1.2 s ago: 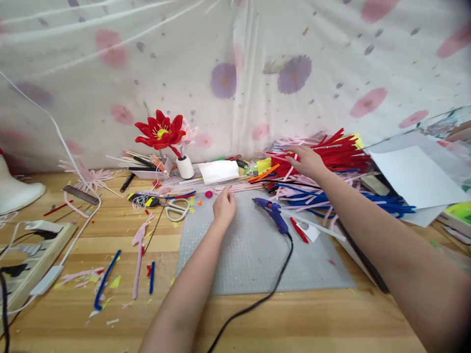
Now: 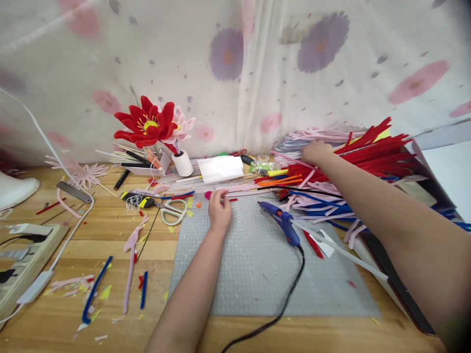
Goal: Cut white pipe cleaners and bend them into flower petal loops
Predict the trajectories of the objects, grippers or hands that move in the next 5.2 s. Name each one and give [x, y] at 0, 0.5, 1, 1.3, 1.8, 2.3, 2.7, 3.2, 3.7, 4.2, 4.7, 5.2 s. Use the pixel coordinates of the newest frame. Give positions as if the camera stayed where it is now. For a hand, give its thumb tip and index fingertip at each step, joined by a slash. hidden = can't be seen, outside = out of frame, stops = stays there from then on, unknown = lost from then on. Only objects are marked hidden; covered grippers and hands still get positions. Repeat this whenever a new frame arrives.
bundle of white pipe cleaners: [313, 147] [312, 148] [309, 145] [329, 115] [310, 121] outside [317, 114] [233, 222] [225, 233] [225, 237] [224, 236] [220, 234]
bundle of pink pipe cleaners: [324, 136] [324, 136] [319, 138] [321, 127] [316, 134] [333, 47] [281, 111] [218, 229] [206, 241] [197, 241] [195, 241] [191, 238]
left hand: [225, 198]/[228, 192] [224, 198]/[227, 192] [224, 199]/[227, 193] [223, 198]/[227, 193] [223, 204]/[225, 194] [222, 218]/[223, 204] [202, 228]/[193, 213] [236, 250]/[222, 218] [221, 233]/[222, 228] [217, 244]/[210, 221] [206, 237]/[209, 227] [200, 229]/[201, 223]
right hand: [303, 159]/[301, 153] [301, 158]/[295, 150] [303, 153]/[301, 143] [321, 124]/[317, 118] [311, 120]/[298, 114] outside [350, 89]/[330, 75] [234, 191]/[233, 191] [220, 223]/[221, 219] [215, 232]/[215, 224] [217, 229]/[216, 218] [209, 225]/[211, 217]

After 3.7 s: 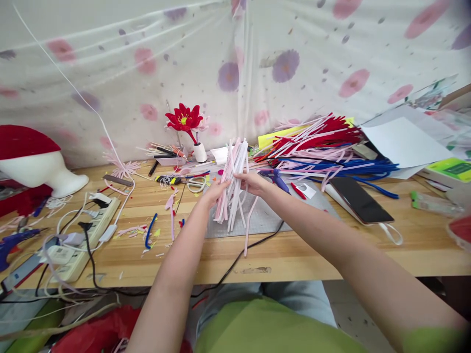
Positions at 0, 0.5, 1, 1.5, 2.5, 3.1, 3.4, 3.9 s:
bundle of white pipe cleaners: [237, 182] [237, 185] [236, 185] [233, 184] [235, 171] [226, 190] [226, 188] [249, 131]
bundle of pink pipe cleaners: [226, 182] [220, 184] [219, 184] [215, 183] [197, 178] [174, 180] [195, 188] [197, 191]
left hand: [234, 180]/[234, 181] [232, 188]/[226, 179] [225, 186]/[226, 182] [220, 184]/[220, 181] [205, 177]/[203, 180] [184, 177]/[179, 179] [203, 198]/[200, 194] [203, 196]/[199, 194]
right hand: [233, 176]/[233, 173] [230, 182]/[230, 178] [231, 181]/[230, 175] [226, 179]/[227, 175] [229, 163]/[231, 160] [242, 198]/[234, 194] [241, 195]/[235, 192] [237, 139]/[241, 139]

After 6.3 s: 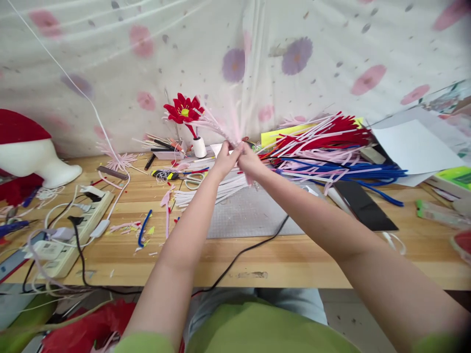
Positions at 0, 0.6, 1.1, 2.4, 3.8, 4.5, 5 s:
bundle of white pipe cleaners: [206, 192] [206, 192] [206, 192] [221, 191] [213, 192] [219, 188] [212, 193]
bundle of pink pipe cleaners: [235, 140] [284, 134] [312, 131] stops
left hand: [242, 141]/[239, 141] [226, 206]/[226, 203] [194, 172]/[196, 174] [212, 194]/[212, 194] [211, 199]/[210, 188] [208, 191]/[201, 177] unknown

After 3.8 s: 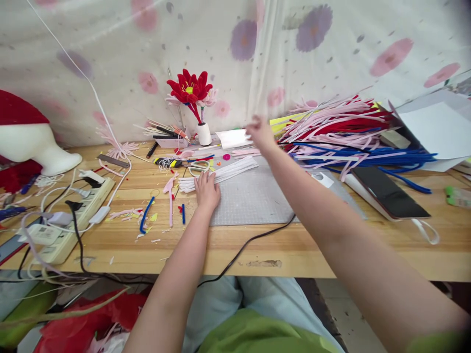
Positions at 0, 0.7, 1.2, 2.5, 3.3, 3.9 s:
single white pipe cleaner: hidden hidden [227, 144] [237, 172] [241, 175] [240, 176]
left hand: [217, 185]/[216, 174] [213, 177]/[206, 163] unknown

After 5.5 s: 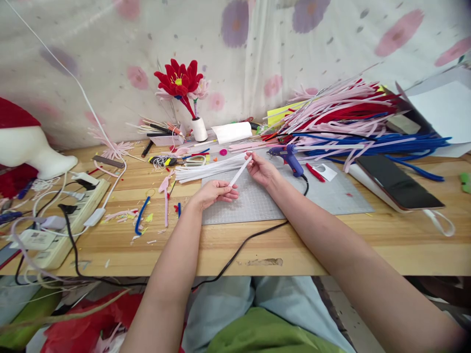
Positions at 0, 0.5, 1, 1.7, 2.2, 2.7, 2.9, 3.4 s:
white-handled scissors: [192, 160] [192, 160] [192, 160] [189, 158] [211, 145] [242, 166] [238, 173] [240, 168]
single white pipe cleaner: [240, 172] [239, 177] [200, 166] [188, 173] [185, 166] [211, 173] [209, 171] [219, 170]
left hand: [234, 189]/[238, 189] [237, 188]/[240, 184] [202, 169]/[201, 170] [189, 170]/[187, 173] [189, 168]/[185, 170] [212, 178]/[209, 178] [211, 175]/[209, 176] [223, 171]/[221, 177]
right hand: [249, 151]/[250, 153] [246, 151]/[248, 154] [216, 152]/[216, 152] [196, 156]/[196, 157] [220, 154]/[215, 152] [247, 152]/[236, 177] [243, 159]/[234, 188] [244, 156]/[234, 181]

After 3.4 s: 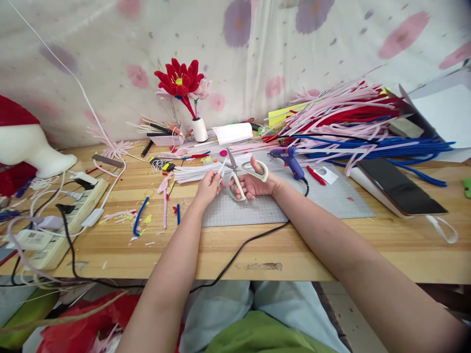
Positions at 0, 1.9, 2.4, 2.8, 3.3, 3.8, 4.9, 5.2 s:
white-handled scissors: [240, 171] [245, 163] [244, 164] [244, 168] [260, 155] [246, 160] [260, 153] [244, 161]
single white pipe cleaner: [219, 172] [227, 170] [224, 173] [223, 174] [232, 184] [231, 184] [231, 184] hidden
single white pipe cleaner: hidden hidden hidden hidden hidden hidden [231, 133] [226, 144]
right hand: [244, 158]/[234, 183] [254, 150]/[240, 175] [255, 150]/[242, 175] [254, 152]/[242, 179] [260, 152]/[253, 164] [250, 168]/[251, 162] [245, 160]/[250, 158] [236, 175]/[241, 171]

